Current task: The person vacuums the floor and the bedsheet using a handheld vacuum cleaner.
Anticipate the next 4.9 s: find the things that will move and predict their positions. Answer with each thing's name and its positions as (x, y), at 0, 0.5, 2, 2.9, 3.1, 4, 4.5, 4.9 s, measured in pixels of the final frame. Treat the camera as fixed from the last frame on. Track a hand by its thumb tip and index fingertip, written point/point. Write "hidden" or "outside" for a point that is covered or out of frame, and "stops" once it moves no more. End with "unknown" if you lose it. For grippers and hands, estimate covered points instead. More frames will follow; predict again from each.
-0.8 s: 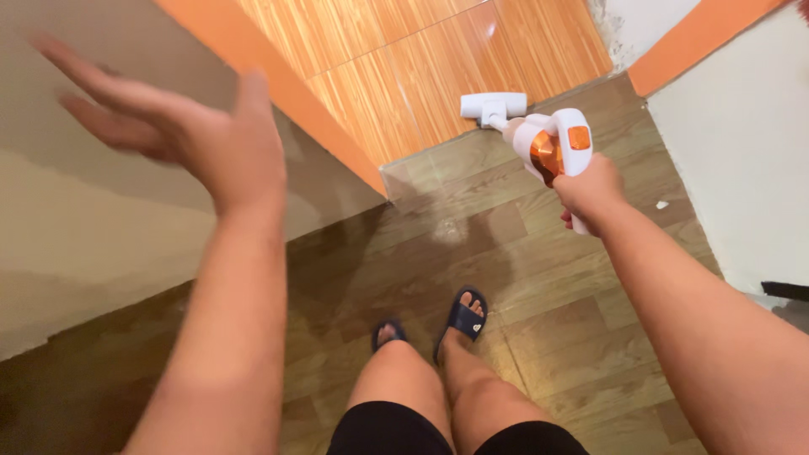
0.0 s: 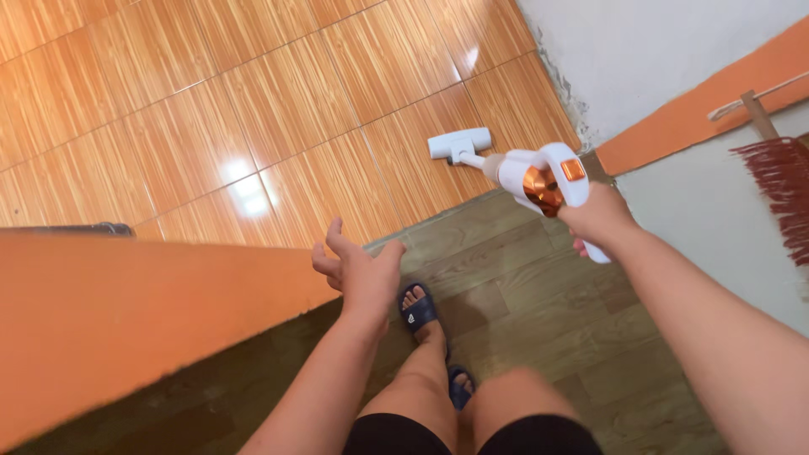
white and orange stick vacuum cleaner: (531, 179) (531, 57) outside outside outside outside outside outside
left hand: (400, 246)/(333, 221) (412, 149)/(360, 140) (252, 11)/(236, 42) outside outside/(113, 9) outside outside outside
right hand: (564, 214)/(567, 212) (559, 81)/(568, 85) outside outside outside outside outside outside

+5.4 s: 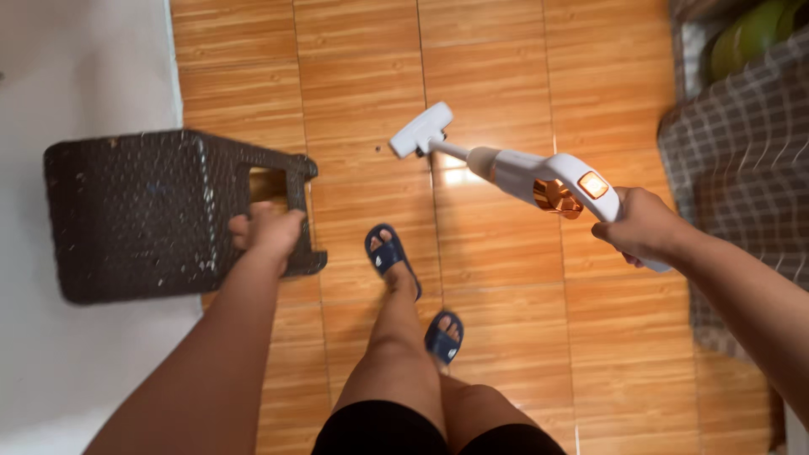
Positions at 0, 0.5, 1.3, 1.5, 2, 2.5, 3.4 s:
white and orange stick vacuum cleaner: (531, 179) (417, 30) outside outside outside outside outside
left hand: (304, 219)/(273, 208) (284, 161)/(254, 157) (331, 151)/(304, 168) (322, 158)/(295, 178) (327, 132)/(302, 151) (332, 152)/(305, 169) (339, 144)/(310, 161)
right hand: (597, 229)/(600, 221) (489, 43)/(497, 40) outside outside outside outside outside

